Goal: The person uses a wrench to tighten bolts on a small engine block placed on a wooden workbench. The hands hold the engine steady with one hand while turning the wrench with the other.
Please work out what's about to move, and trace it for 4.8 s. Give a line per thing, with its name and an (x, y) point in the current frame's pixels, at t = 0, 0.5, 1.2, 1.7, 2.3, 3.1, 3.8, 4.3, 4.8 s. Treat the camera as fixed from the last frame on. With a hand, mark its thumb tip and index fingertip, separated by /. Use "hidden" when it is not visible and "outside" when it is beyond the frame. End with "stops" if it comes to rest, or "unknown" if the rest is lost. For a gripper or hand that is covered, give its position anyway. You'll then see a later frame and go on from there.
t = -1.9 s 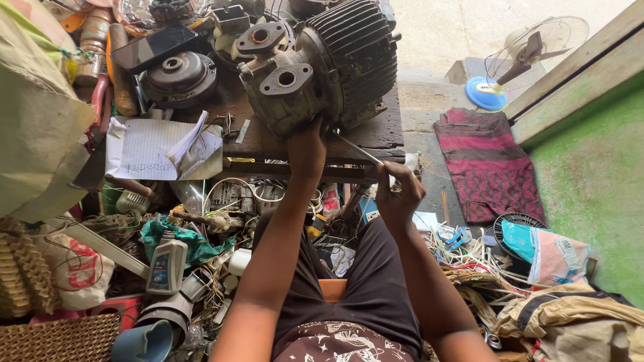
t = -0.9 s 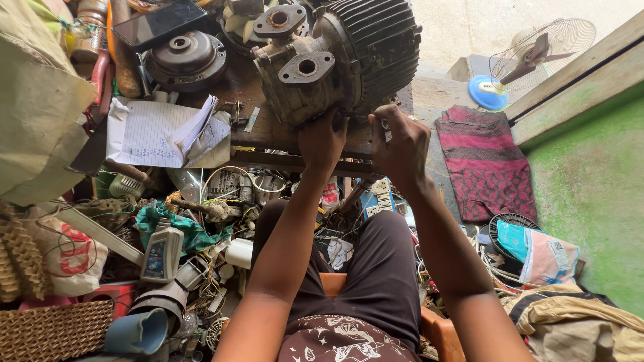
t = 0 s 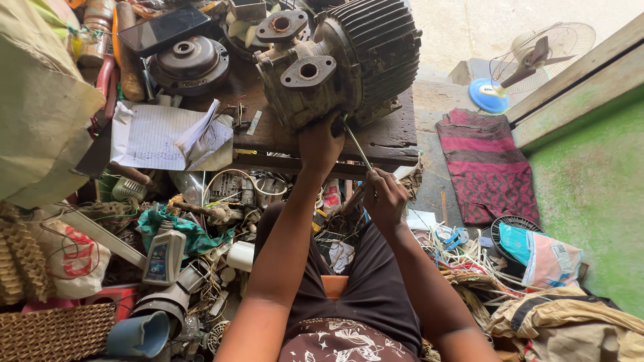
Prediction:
metal wrench: (361, 154) (370, 150) (367, 150) (371, 140) (368, 110) (359, 152) (360, 121) (359, 106) (354, 100)
left hand: (341, 128)/(340, 110) (351, 126)/(341, 108) (353, 126)/(348, 113) (348, 124)/(344, 112) (346, 116)/(339, 108) (348, 120)/(342, 109) (339, 119)/(341, 107) stops
right hand: (370, 174)/(372, 178) (379, 164)/(385, 171) (380, 165)/(381, 175) (383, 144)/(388, 142) (367, 104)/(372, 103) (365, 168)/(371, 176) (363, 115)/(368, 122) (357, 99)/(365, 98) (352, 93)/(359, 91)

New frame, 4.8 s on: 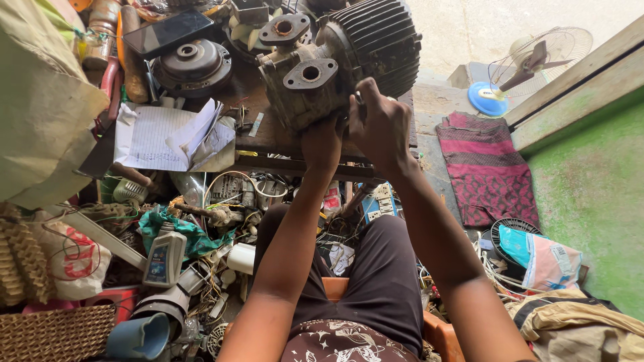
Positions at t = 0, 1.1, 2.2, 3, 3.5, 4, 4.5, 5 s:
metal wrench: (355, 103) (361, 155) (363, 137) (358, 163) (364, 120) (365, 121) (362, 154) (367, 150)
left hand: (344, 120)/(341, 114) (345, 133)/(340, 111) (346, 126)/(341, 111) (352, 127)/(340, 118) (344, 126)/(338, 113) (347, 122)/(340, 112) (351, 122)/(341, 117) (342, 123)/(342, 112)
right hand: (353, 95)/(360, 94) (366, 172)/(369, 177) (369, 131)/(374, 139) (364, 180)/(366, 184) (366, 116)/(369, 118) (365, 114)/(374, 117) (369, 173)/(373, 181) (374, 158)/(377, 159)

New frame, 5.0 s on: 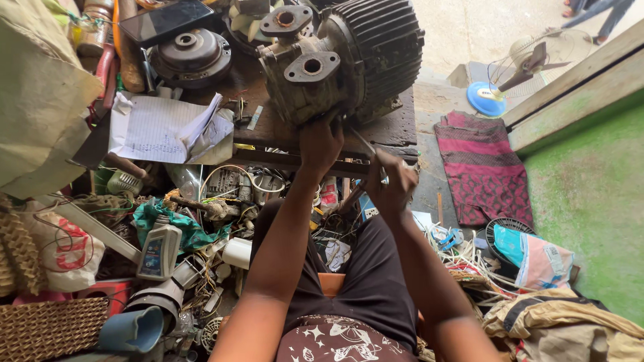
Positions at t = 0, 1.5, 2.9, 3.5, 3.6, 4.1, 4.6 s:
metal wrench: (366, 146) (357, 136) (355, 105) (360, 149) (360, 150) (366, 141) (363, 90)
right hand: (373, 155)/(376, 155) (359, 144)/(364, 149) (354, 98)/(360, 99) (369, 171)/(369, 172) (366, 165)/(369, 155) (374, 148)/(376, 150) (355, 84)/(368, 72)

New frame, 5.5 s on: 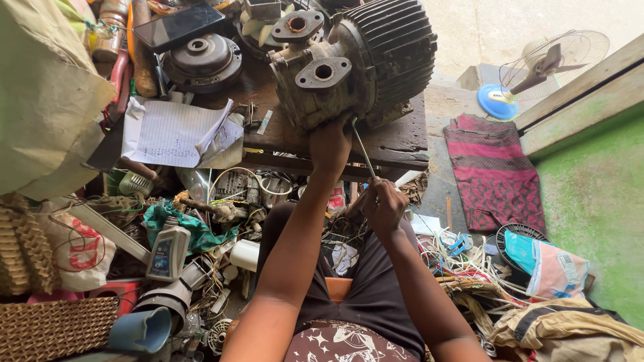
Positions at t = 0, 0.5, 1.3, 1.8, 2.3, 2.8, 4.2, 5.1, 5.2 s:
metal wrench: (366, 159) (369, 158) (373, 136) (375, 139) (368, 159) (371, 158) (375, 134) (368, 161) (369, 161)
right hand: (373, 179)/(375, 189) (373, 177)/(375, 181) (378, 132)/(381, 136) (379, 146)/(384, 156) (374, 180)/(376, 189) (377, 173)/(381, 179) (381, 134)/(384, 138) (375, 179)/(379, 185) (375, 179)/(380, 186)

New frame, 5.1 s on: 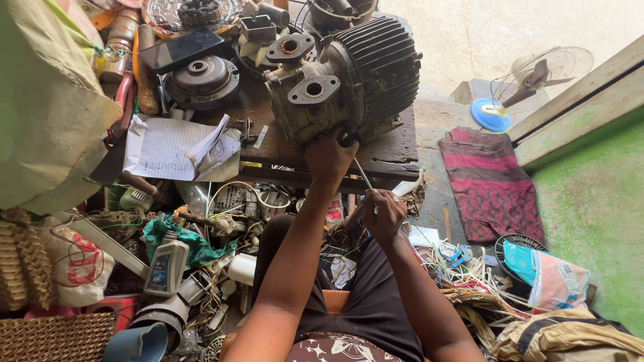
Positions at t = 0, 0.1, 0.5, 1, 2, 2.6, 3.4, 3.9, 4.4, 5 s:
metal wrench: (362, 173) (363, 173) (363, 136) (368, 149) (366, 152) (366, 164) (364, 145) (357, 113) (363, 142) (358, 178)
left hand: (355, 140)/(342, 130) (352, 140)/(343, 128) (348, 138)/(344, 127) (348, 138)/(344, 128) (342, 141)/(340, 126) (342, 139)/(344, 127) (343, 140)/(343, 125) (345, 136)/(341, 128) (347, 139)/(342, 129) (352, 142)/(343, 129)
right hand: (370, 191)/(373, 196) (370, 190)/(374, 197) (366, 129)/(369, 132) (375, 153)/(379, 161) (373, 158)/(376, 163) (376, 176)/(376, 193) (369, 147)/(372, 149) (356, 104)/(361, 101) (372, 134)/(375, 142) (364, 193)/(367, 198)

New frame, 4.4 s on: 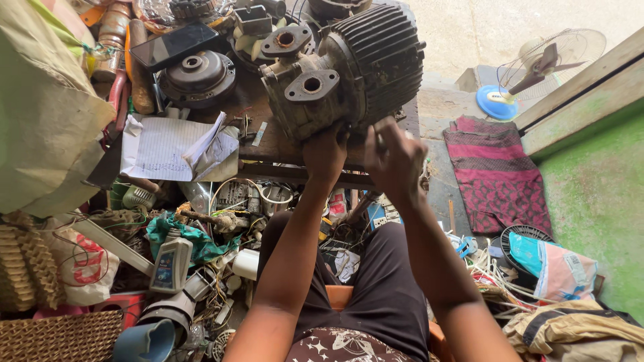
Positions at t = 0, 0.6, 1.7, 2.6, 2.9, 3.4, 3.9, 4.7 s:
metal wrench: (365, 137) (360, 173) (352, 96) (364, 167) (364, 163) (350, 101) (362, 161) (368, 136)
right hand: (374, 129)/(377, 137) (366, 189)/(370, 194) (351, 87)/(357, 77) (369, 186)/(371, 194) (370, 177)/(372, 182) (349, 91)/(357, 89) (370, 185)/(374, 198) (374, 124)/(377, 129)

